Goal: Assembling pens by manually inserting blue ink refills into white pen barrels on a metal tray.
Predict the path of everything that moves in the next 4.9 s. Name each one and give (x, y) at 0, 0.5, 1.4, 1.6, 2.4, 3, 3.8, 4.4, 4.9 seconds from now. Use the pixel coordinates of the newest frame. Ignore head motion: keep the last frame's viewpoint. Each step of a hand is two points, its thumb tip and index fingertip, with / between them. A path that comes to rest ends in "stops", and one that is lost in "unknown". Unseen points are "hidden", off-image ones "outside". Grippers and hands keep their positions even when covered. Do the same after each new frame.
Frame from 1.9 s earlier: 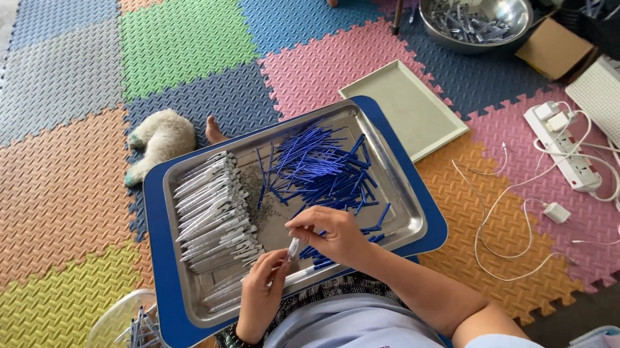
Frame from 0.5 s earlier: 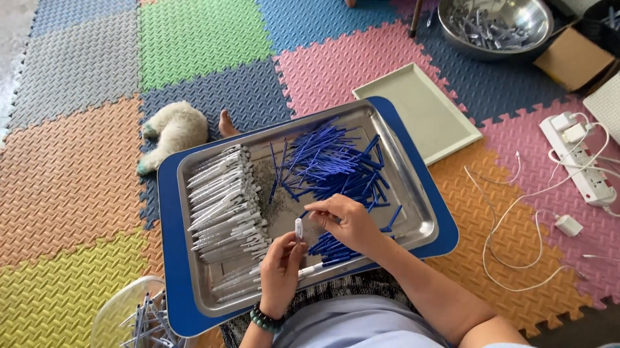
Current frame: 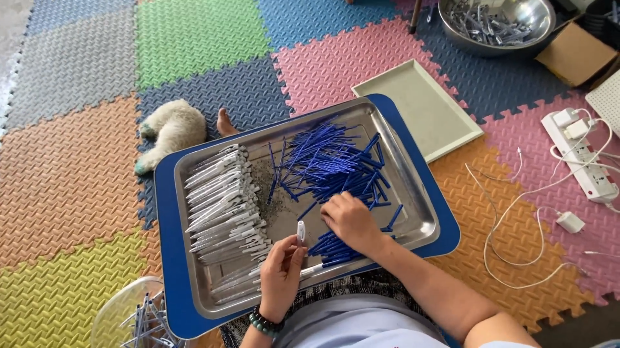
white pen barrel: (301, 237) (312, 250) (285, 238) (197, 188) (233, 213) (257, 230) (307, 242) stops
thin blue ink refill: hidden hidden (369, 172) (377, 171) (416, 176) (358, 183) (309, 218) (309, 221) (309, 235)
left hand: (303, 253)/(299, 237) (311, 266)/(311, 254) (286, 251)/(284, 237) (210, 213)/(204, 197) (53, 68)/(59, 59) (262, 250)/(258, 230) (309, 259)/(304, 229) (314, 258)/(308, 229) (312, 258)/(308, 231)
right hand: (324, 215)/(325, 213) (335, 190)/(333, 184) (365, 143)/(361, 145) (368, 142)/(362, 145) (403, 150)/(396, 150) (351, 185)/(342, 173) (308, 218)/(300, 195) (310, 223)/(300, 203) (309, 229)/(302, 218)

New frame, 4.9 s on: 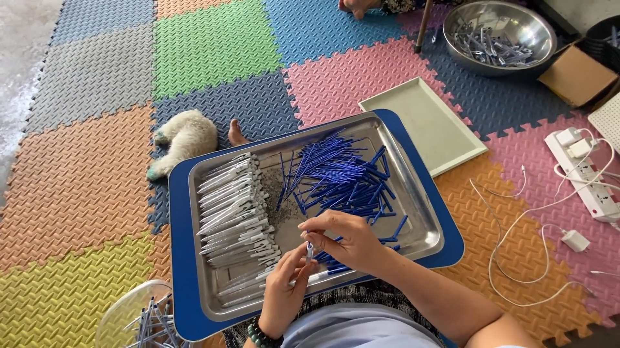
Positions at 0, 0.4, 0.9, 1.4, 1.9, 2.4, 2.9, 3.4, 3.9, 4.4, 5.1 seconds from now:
white pen barrel: (310, 253) (308, 247) (306, 236) (297, 231) (287, 245) (299, 247) (307, 247) (311, 242) (310, 243) (185, 263) hidden
thin blue ink refill: (309, 245) (311, 220) (310, 199) hidden hidden hidden hidden hidden hidden hidden hidden
left hand: (312, 269)/(309, 243) (308, 263)/(304, 235) (300, 243)/(303, 222) (294, 240)/(291, 217) (290, 249)/(284, 226) (302, 260)/(300, 237) (306, 263)/(308, 243) (306, 262)/(307, 245) (304, 261)/(305, 244) (193, 275)/(187, 261) (254, 287)/(260, 270)
right hand: (309, 239)/(303, 228) (311, 214)/(305, 195) (311, 176)/(308, 164) (322, 197)/(314, 191) (345, 227)/(347, 222) (323, 233)/(317, 225) (326, 224)/(320, 214) (323, 229)/(318, 226) (321, 231)/(319, 231) (322, 237)/(319, 235) (325, 234)/(316, 227)

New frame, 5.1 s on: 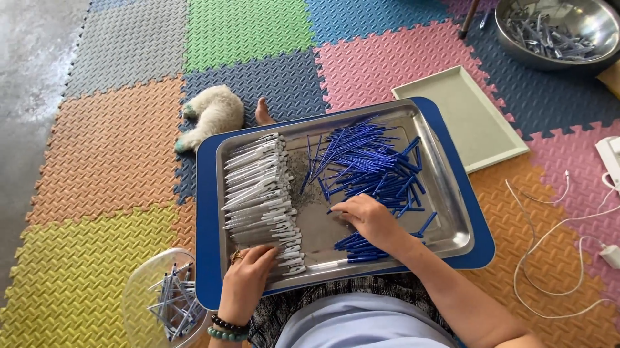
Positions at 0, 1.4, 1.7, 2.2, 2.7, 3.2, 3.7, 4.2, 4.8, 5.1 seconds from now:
white pen barrel: hidden (302, 242) (297, 237) (298, 239) (312, 236) (320, 230) (325, 230) (316, 236) stops
thin blue ink refill: hidden hidden hidden hidden (347, 187) (337, 204) (335, 209) hidden hidden hidden
left hand: (269, 264)/(276, 248) (305, 249)/(305, 231) (299, 242)/(300, 229) (300, 243)/(299, 227) (315, 244)/(313, 225) (320, 246)/(321, 228) (322, 248)/(325, 229) (316, 245)/(317, 226) stops
right hand: (343, 219)/(335, 210) (355, 214)/(353, 207) (355, 207)/(357, 204) (347, 172)/(344, 172) (351, 188)/(350, 184) (351, 199)/(343, 192) (346, 205)/(337, 198) (343, 208)/(325, 201) (353, 219)/(355, 214) (350, 217)/(348, 209)

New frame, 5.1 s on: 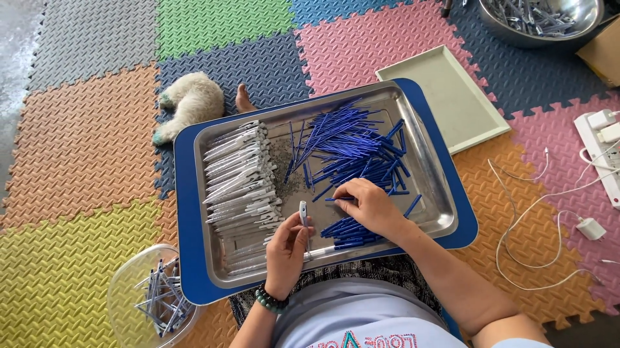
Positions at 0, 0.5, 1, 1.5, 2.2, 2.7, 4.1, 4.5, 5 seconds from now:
white pen barrel: (304, 224) (307, 218) (310, 225) (309, 224) (310, 222) (317, 220) stops
short blue pen tube: (338, 199) (345, 195) (359, 189) (358, 187) (353, 188) (326, 193) (320, 189) (323, 191) (319, 201)
left hand: (307, 233)/(303, 213) (309, 234)/(307, 213) (312, 236)/(308, 214) (313, 237)/(309, 215) (313, 236)/(309, 215) (319, 238)/(317, 219) (315, 237)/(317, 216) stops
right hand: (339, 205)/(337, 197) (345, 202)/(343, 194) (356, 191)/(355, 184) (352, 201)/(351, 182) (347, 201)/(346, 178) (324, 207)/(319, 182) (320, 205)/(316, 173) (322, 202)/(320, 181) (321, 197)/(316, 193)

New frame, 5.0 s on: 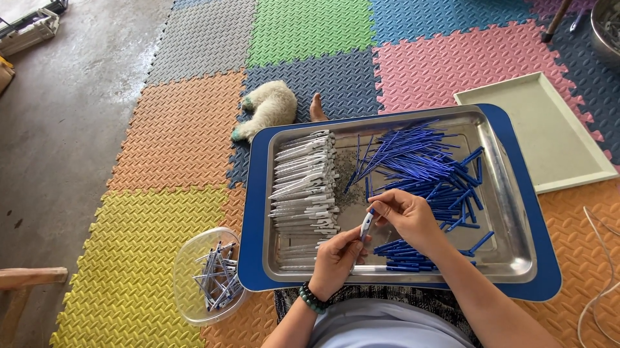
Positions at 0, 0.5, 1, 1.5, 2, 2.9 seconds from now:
white pen barrel: (366, 226) (370, 224) (370, 227) (367, 224) (215, 219) hidden
short blue pen tube: (373, 211) (375, 206) (375, 206) (374, 206) (217, 203) hidden
left hand: (361, 247)/(366, 229) (361, 246)/(367, 232) (360, 248)/(365, 235) (356, 244)/(360, 233) (218, 238)/(214, 228) (310, 266)/(312, 257)
right hand: (374, 208)/(370, 203) (379, 202)/(373, 203) (377, 206)/(375, 210) (380, 202)/(375, 202) (385, 237)/(384, 234) (388, 224)/(386, 218)

